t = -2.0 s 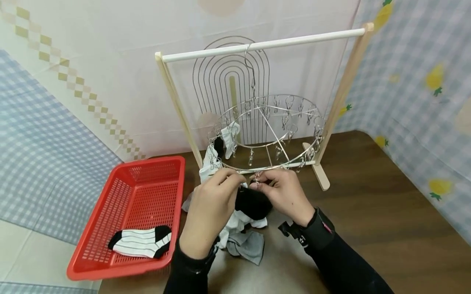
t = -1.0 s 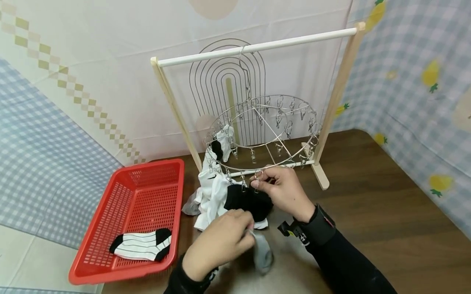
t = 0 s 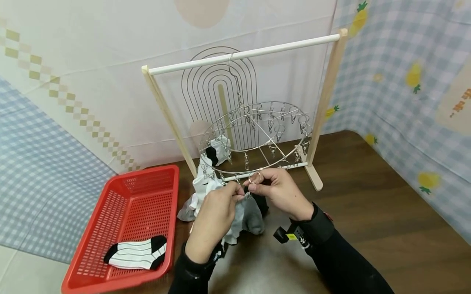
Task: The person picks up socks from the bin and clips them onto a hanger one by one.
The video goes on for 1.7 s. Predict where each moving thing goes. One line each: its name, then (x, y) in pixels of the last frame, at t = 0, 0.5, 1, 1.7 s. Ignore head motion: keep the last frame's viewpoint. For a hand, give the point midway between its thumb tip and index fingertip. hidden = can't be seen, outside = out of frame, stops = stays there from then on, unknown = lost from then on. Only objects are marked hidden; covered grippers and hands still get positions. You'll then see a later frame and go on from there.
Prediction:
right hand: (252, 189) (252, 188) (250, 190) (288, 161)

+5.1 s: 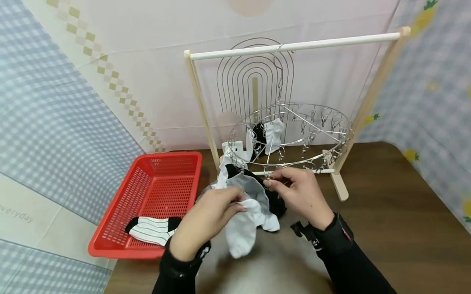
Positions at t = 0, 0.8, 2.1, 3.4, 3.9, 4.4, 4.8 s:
white sock: (241, 229) (252, 211) (255, 210) (238, 200) stops
left hand: (245, 203) (264, 189) (262, 192) (267, 167) (259, 166) (251, 163) (250, 163)
right hand: (267, 182) (272, 183) (285, 188) (282, 169) (267, 185) (260, 176) (256, 176)

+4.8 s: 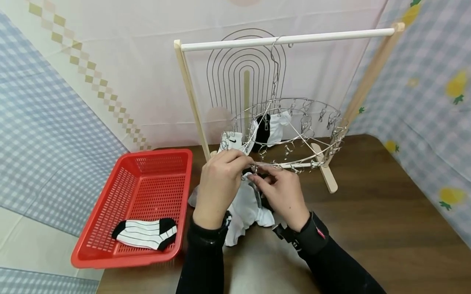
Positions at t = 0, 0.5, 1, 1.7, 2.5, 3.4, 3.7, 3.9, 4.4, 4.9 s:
white ankle sock: (234, 234) (234, 234) (238, 226) (264, 227) (264, 202) (268, 205) (266, 205) (264, 203) (253, 199) (258, 195)
left hand: (248, 160) (239, 164) (236, 233) (253, 201) (260, 181) (262, 178) (256, 179) (255, 179) (240, 178) (257, 171)
right hand: (253, 172) (255, 176) (255, 178) (263, 179) (268, 181) (267, 180) (260, 182) (266, 187) (300, 162) (285, 164)

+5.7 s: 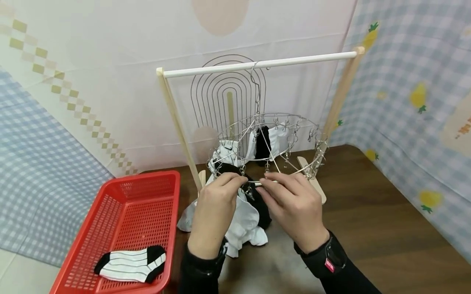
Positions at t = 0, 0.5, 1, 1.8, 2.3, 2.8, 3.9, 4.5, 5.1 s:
gray sock: (186, 219) (186, 219) (186, 219) (191, 212) (193, 209) (205, 214) (253, 230) (249, 225) (246, 220)
left hand: (243, 179) (236, 181) (237, 183) (210, 196) (198, 218) (194, 212) (244, 209) (248, 203) (247, 200)
right hand: (260, 185) (242, 192) (241, 192) (250, 194) (253, 193) (254, 192) (256, 195) stops

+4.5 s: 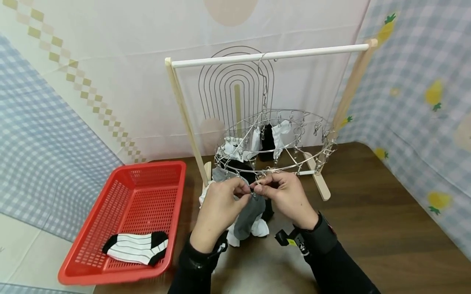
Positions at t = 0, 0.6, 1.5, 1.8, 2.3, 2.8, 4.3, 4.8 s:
gray sock: (249, 216) (246, 211) (232, 209) (223, 199) (228, 189) stops
left hand: (249, 194) (248, 191) (226, 193) (220, 188) (234, 167) (237, 164) (234, 168) (240, 210)
right hand: (257, 188) (257, 188) (306, 164) (296, 169) (281, 171) (279, 172) (244, 176) (249, 179)

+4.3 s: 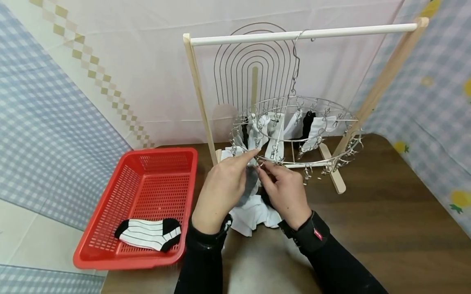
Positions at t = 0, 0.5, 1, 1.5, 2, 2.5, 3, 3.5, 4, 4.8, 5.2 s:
white sock: (248, 214) (253, 217) (259, 213) (258, 212) (266, 194) (269, 194) (267, 197) (261, 196) (257, 197) (255, 189) (255, 189)
left hand: (252, 158) (255, 201) (254, 198) (256, 190) (263, 181) (266, 178) (264, 178) (255, 182) (248, 179) (255, 156) (251, 157)
right hand: (262, 166) (267, 170) (268, 168) (268, 170) (269, 169) (270, 169) (268, 171) (331, 164) (330, 163) (305, 164) (301, 164)

